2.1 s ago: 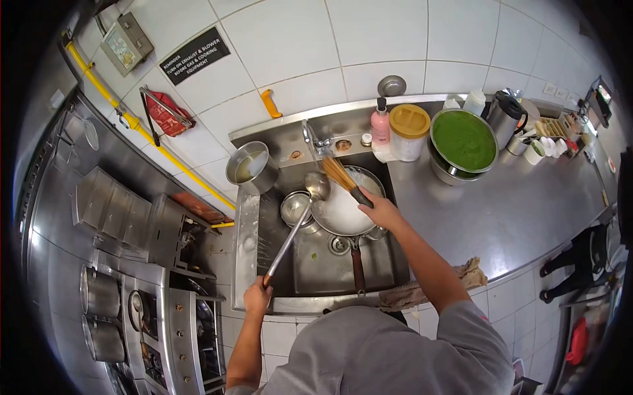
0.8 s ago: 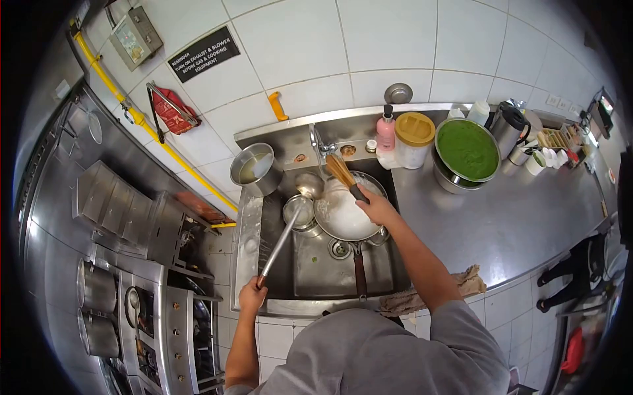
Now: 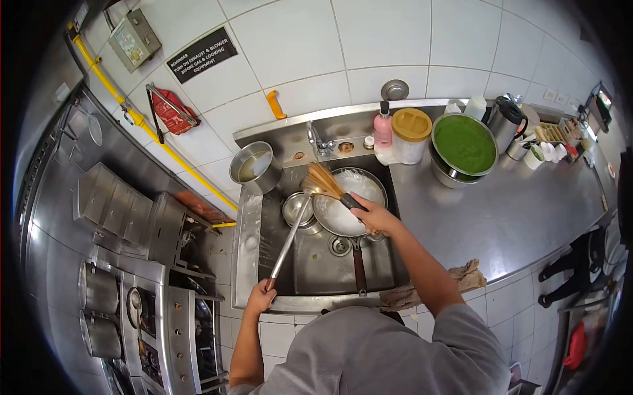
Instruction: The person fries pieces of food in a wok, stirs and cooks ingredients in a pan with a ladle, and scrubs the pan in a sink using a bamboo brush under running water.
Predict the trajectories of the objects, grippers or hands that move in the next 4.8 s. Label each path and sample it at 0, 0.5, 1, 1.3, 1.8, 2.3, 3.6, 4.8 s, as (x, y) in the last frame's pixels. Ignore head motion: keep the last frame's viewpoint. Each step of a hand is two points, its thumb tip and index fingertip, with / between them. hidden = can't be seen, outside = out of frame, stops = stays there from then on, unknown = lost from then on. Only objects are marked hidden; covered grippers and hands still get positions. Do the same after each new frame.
long metal ladle: (294, 229) (290, 222) (291, 221) (293, 220) (295, 218) (280, 218) (285, 219) (280, 216)
bamboo wok brush: (336, 190) (344, 194) (346, 185) (348, 182) (331, 196) (352, 175) (362, 183) (357, 182)
left hand: (274, 290)/(272, 288) (280, 285)/(276, 284) (276, 288)/(273, 286) (277, 288)/(274, 286) (274, 283)/(270, 283) (250, 281)/(247, 279) (247, 269)/(244, 269) (246, 268)/(242, 268)
right hand: (354, 211)/(354, 193) (357, 222)/(359, 201) (359, 212)/(358, 188) (359, 208)/(356, 186) (352, 219)/(349, 197) (362, 212)/(369, 187) (377, 207)/(381, 187) (366, 205)/(372, 186)

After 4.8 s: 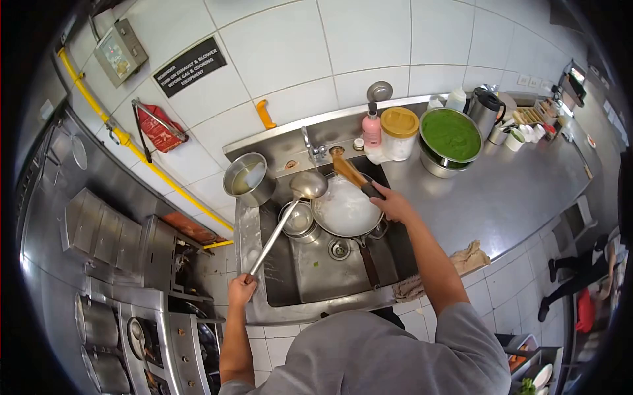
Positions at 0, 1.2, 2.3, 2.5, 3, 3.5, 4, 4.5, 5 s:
long metal ladle: (280, 225) (307, 237) (426, 248) (446, 241) (452, 232) stops
bamboo wok brush: (358, 180) (327, 197) (502, 238) (514, 251) (493, 272) (460, 262) (368, 206) (326, 218) (317, 202)
left hand: (253, 281)/(249, 282) (312, 290)/(317, 279) (379, 298)/(387, 278) (420, 280)/(425, 261) (337, 175)/(339, 176) (321, 177)/(320, 174) (367, 254)/(368, 258) (345, 266)/(342, 265) (349, 266)/(347, 266)
right hand: (370, 201)/(373, 183) (342, 212)/(341, 192) (497, 257)/(498, 249) (510, 269)/(509, 262) (484, 299)/(486, 296) (465, 298)/(470, 279) (395, 225)/(386, 204) (337, 229)/(332, 211) (318, 214)/(327, 204)

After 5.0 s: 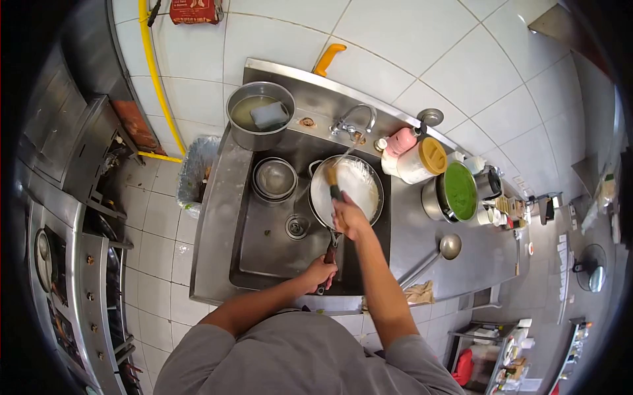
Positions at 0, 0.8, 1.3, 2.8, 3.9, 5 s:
bamboo wok brush: (334, 188) (362, 175) (335, 188) (385, 241) (377, 219) (351, 200)
frying pan with brown handle: (345, 194) (347, 194) (346, 193) (326, 215) (344, 186) (343, 190)
left hand: (338, 268)/(334, 266) (346, 263)/(347, 270) (343, 268)/(339, 269) (272, 291)/(270, 280) (306, 256)/(301, 247) (335, 269)/(331, 265)
right hand: (334, 203)/(340, 194) (347, 170)/(343, 174) (331, 210)/(338, 196) (390, 271)/(392, 249) (378, 245)/(383, 227) (355, 227)/(357, 204)

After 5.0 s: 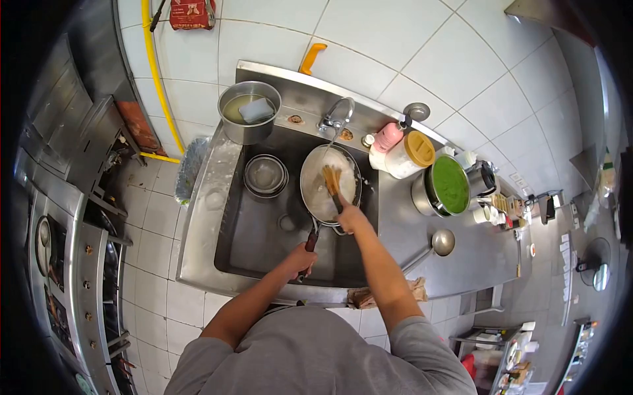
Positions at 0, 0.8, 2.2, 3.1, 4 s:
bamboo wok brush: (335, 192) (317, 193) (331, 191) (340, 217) (318, 221)
frying pan with brown handle: (330, 184) (329, 182) (345, 191) (344, 189) (322, 178)
left hand: (317, 258)/(314, 254) (313, 254)/(310, 252) (285, 199)/(269, 213) (285, 207)/(273, 222) (278, 252)/(278, 248)
right hand: (339, 218)/(342, 196) (331, 225)/(326, 199) (336, 217)/(328, 203) (362, 234)/(350, 216) (336, 250)/(330, 225)

